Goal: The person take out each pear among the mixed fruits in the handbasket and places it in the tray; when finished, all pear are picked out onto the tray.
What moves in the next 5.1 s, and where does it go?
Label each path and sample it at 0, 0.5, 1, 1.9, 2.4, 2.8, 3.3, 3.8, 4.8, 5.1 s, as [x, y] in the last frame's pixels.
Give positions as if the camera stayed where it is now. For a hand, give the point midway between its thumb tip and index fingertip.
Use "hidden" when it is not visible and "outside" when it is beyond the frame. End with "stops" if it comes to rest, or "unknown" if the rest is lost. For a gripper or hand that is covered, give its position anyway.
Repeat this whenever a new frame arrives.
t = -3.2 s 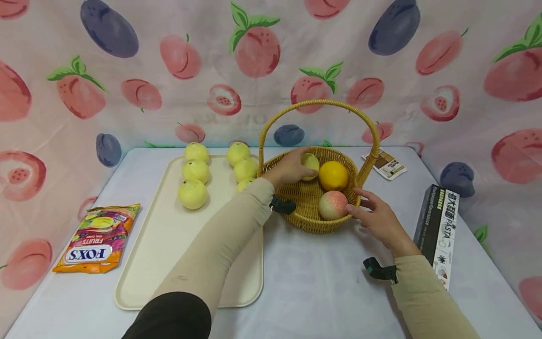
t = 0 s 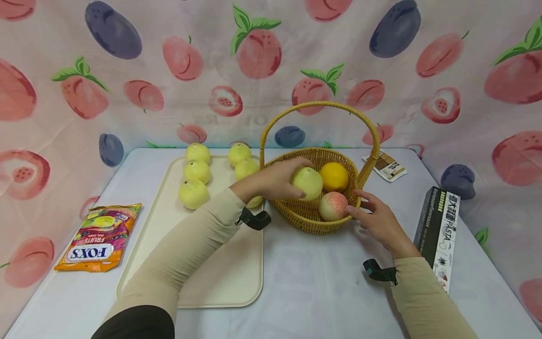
pale yellow-green pear: [307, 184] [290, 185] [263, 185] [228, 187] [223, 190] [225, 202] [225, 212] [225, 210] [225, 204] [224, 203]
left hand: [310, 180] [293, 180] [266, 180] [231, 183] [224, 186] [225, 197] [225, 207] [224, 205] [223, 199] [221, 200]

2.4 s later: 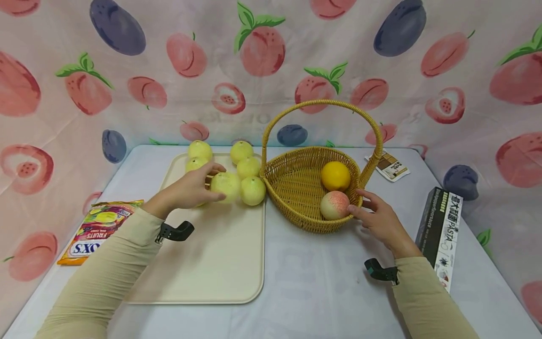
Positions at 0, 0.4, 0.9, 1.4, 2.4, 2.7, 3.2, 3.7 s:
pale yellow-green pear: [225, 187] [227, 199] [227, 209] [227, 208] [227, 202] [226, 200] [226, 197] [225, 195]
left hand: [226, 184] [227, 194] [227, 204] [226, 202] [225, 197] [223, 197] [222, 194] [221, 192]

